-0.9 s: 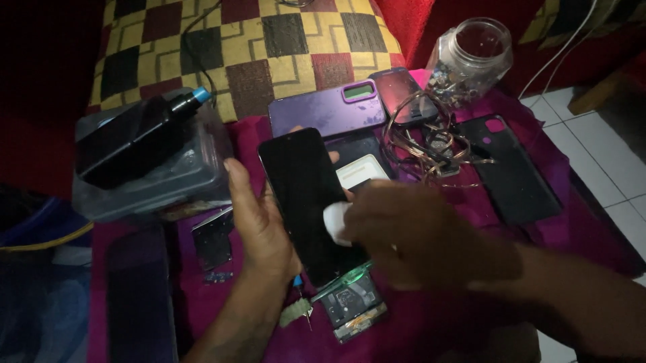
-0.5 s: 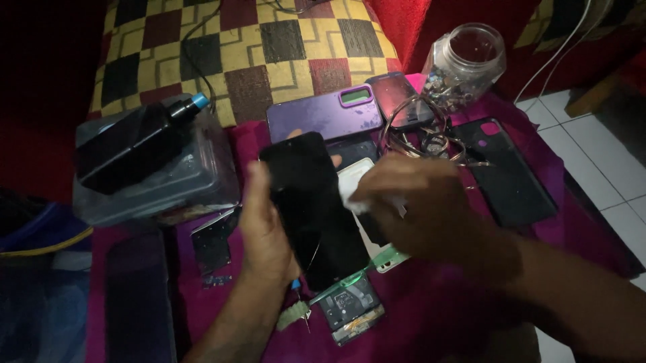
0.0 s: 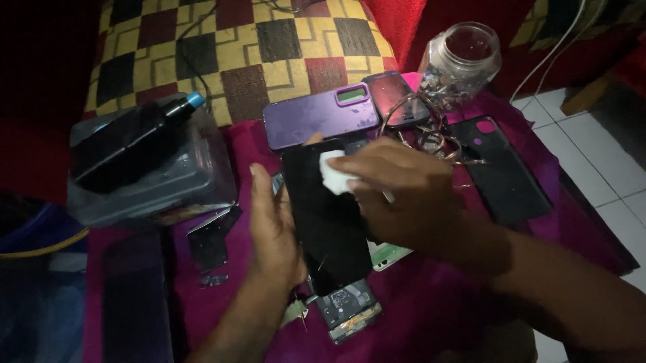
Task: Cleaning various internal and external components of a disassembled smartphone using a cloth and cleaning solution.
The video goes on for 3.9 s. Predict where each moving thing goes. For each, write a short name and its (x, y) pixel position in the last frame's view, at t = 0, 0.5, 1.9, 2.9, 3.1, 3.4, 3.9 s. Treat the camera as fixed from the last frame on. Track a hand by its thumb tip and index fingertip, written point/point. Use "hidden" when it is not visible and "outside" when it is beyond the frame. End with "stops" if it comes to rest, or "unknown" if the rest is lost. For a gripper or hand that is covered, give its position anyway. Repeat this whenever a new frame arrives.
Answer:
black smartphone: (326, 217) (299, 208) (336, 241) (338, 239) (342, 241) (330, 227) (311, 210)
small white cleaning cloth: (336, 172) (351, 267) (360, 114) (318, 196) (332, 146) (338, 163) (319, 198)
left hand: (254, 172)/(323, 145) (215, 168)/(287, 126) (275, 178)/(352, 162) (272, 178)/(341, 175) (277, 178)/(352, 165) (248, 176)/(324, 156) (225, 184)/(269, 134)
right hand: (355, 179)/(336, 169) (377, 273)/(370, 275) (381, 129)/(360, 119) (349, 202)/(329, 204) (355, 152)/(342, 159) (350, 174)/(342, 174) (323, 283)/(310, 221)

